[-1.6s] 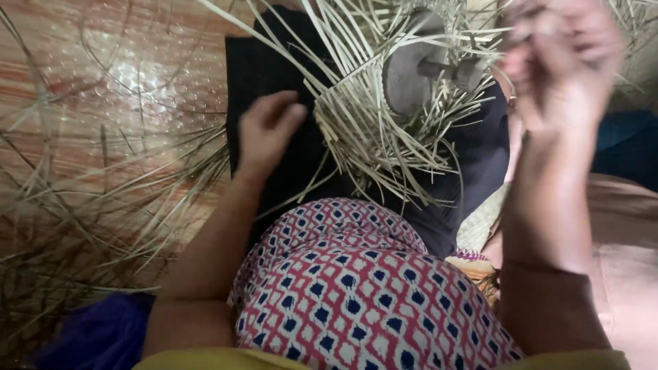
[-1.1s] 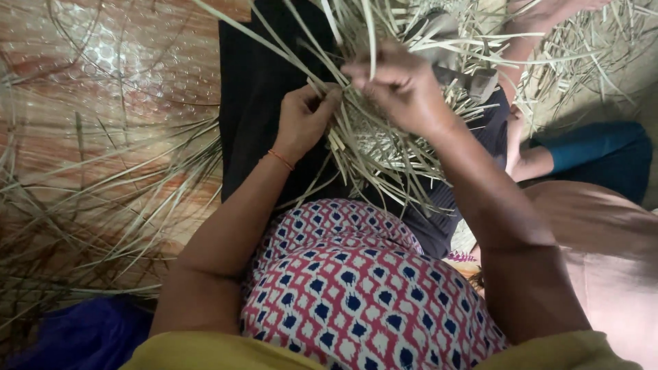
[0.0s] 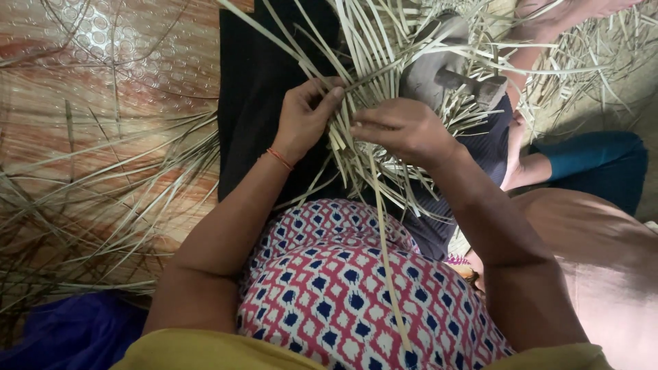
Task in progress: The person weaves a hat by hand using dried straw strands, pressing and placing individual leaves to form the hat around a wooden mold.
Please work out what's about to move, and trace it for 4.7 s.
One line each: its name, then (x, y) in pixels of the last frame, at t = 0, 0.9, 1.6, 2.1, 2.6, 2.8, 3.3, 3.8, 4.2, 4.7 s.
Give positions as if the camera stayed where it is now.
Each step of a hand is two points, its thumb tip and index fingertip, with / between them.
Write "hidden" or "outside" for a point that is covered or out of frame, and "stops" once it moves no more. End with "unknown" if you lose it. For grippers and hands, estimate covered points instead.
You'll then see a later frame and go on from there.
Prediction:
long dried straw strand: (386, 252) (394, 230) (392, 226) (394, 232) (390, 233) (392, 224) (405, 124) (363, 38) (444, 71) hidden
left hand: (337, 89)/(342, 87) (339, 92)/(344, 83) (339, 93)/(343, 84) (339, 93)/(344, 84) (340, 92)/(349, 94) (340, 96)/(342, 72) (341, 98)/(326, 58) (338, 99)/(316, 50) (340, 99)/(318, 50) (331, 94)/(315, 75)
right hand: (369, 127)/(355, 128) (371, 127)/(359, 125) (368, 116)/(360, 117) (367, 117)/(365, 119) (367, 114)/(359, 118) (361, 102)/(356, 104) (352, 92)/(346, 87) (349, 91)/(349, 89) (350, 89)/(348, 87) (366, 72)/(366, 45)

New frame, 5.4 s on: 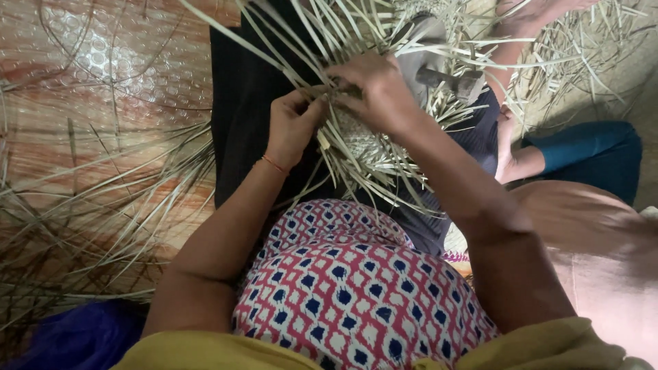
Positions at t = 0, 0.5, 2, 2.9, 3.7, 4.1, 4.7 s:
left hand: (323, 101)/(329, 94) (324, 100)/(330, 94) (320, 96)/(323, 98) (316, 111)/(301, 81) (324, 94)/(326, 96) stops
right hand: (336, 94)/(330, 71) (335, 89)/(339, 93) (386, 93)/(375, 54) (390, 112)/(380, 93) (360, 86)/(356, 70) (359, 107)/(352, 73) (334, 84)/(338, 85)

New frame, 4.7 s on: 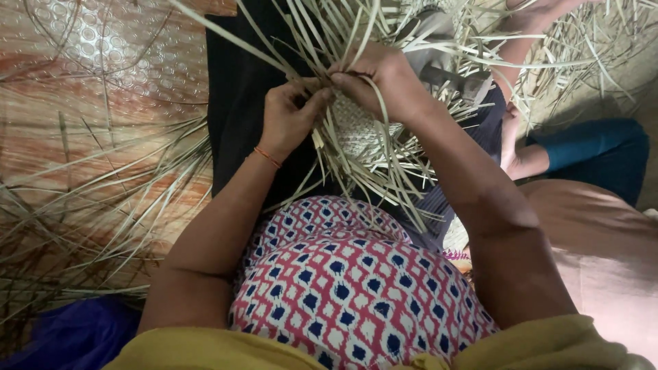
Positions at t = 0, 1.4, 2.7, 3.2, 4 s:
left hand: (327, 95)/(326, 94) (312, 88)/(317, 86) (322, 103)/(329, 102) (317, 100)/(328, 95) (321, 95)/(323, 109)
right hand: (335, 82)/(339, 83) (428, 197)/(416, 191) (498, 178)/(517, 167) (515, 180)/(537, 167) (426, 290)/(415, 281)

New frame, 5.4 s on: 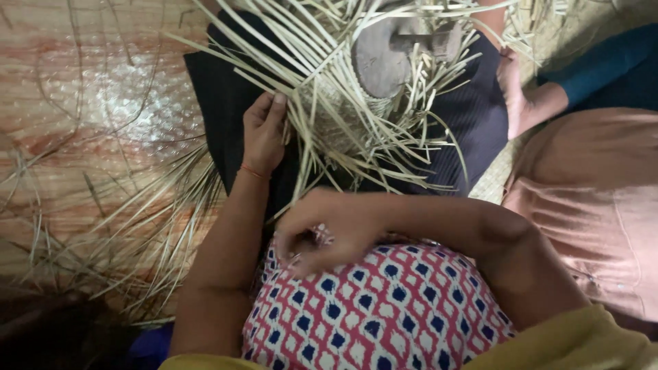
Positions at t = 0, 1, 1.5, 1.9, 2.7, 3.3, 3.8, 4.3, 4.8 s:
left hand: (277, 98)/(288, 104) (254, 93)/(281, 107) (275, 101)/(289, 103) (279, 106)/(289, 104) (275, 114)/(279, 107) (270, 122)/(273, 111) (261, 123)/(264, 117) (278, 111)/(266, 103) (285, 92)/(288, 89)
right hand: (301, 276)/(291, 263) (319, 106)/(311, 91) (295, 95)/(295, 85) (335, 100)/(331, 107) (304, 98)/(295, 85) (309, 96)/(283, 84) (292, 78)/(292, 76) (306, 122)/(300, 123) (308, 125)/(296, 125)

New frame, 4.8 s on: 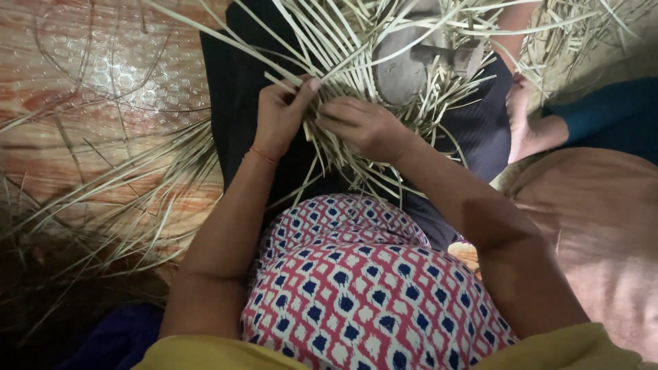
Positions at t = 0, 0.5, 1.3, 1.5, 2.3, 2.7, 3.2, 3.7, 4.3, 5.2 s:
partly woven straw hat on wooden mold: (360, 90) (363, 96) (356, 90) (359, 95) (365, 103) (364, 98) (362, 98) (362, 99) (364, 102) (352, 96)
left hand: (312, 84)/(315, 81) (310, 85)/(315, 82) (309, 80)/(316, 86) (308, 80)/(316, 86) (312, 91)/(321, 96) (315, 89)/(311, 91) (316, 87)/(312, 107) (317, 91)/(325, 92) (320, 98)/(316, 94) (308, 91)/(310, 91)
right hand: (331, 120)/(320, 118) (341, 91)/(330, 77) (334, 92)/(333, 88) (341, 107)/(339, 102) (326, 97)/(325, 94) (336, 86)/(337, 81) (336, 100)/(333, 100) (328, 91)/(328, 83) (318, 71)/(317, 68) (329, 107)/(319, 102)

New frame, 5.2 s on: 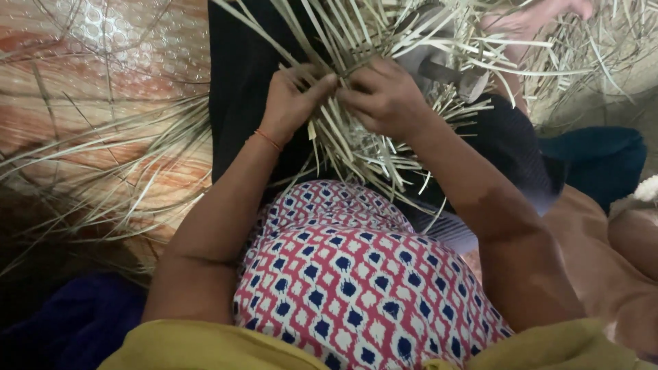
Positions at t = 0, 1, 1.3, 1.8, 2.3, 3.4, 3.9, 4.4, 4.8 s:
left hand: (328, 81)/(329, 82) (330, 85)/(328, 98) (336, 91)/(331, 88) (332, 74)/(337, 78) (339, 80)/(345, 79) (338, 74)/(335, 84) (341, 82)/(341, 86) (344, 78)/(339, 87) (343, 79)/(337, 79)
right hand: (347, 100)/(339, 93) (347, 94)/(343, 92) (330, 59)/(335, 50) (349, 80)/(343, 79) (350, 63)/(355, 61) (361, 69)/(362, 64) (361, 54)/(360, 51) (339, 48)/(336, 43) (363, 16)/(355, 18)

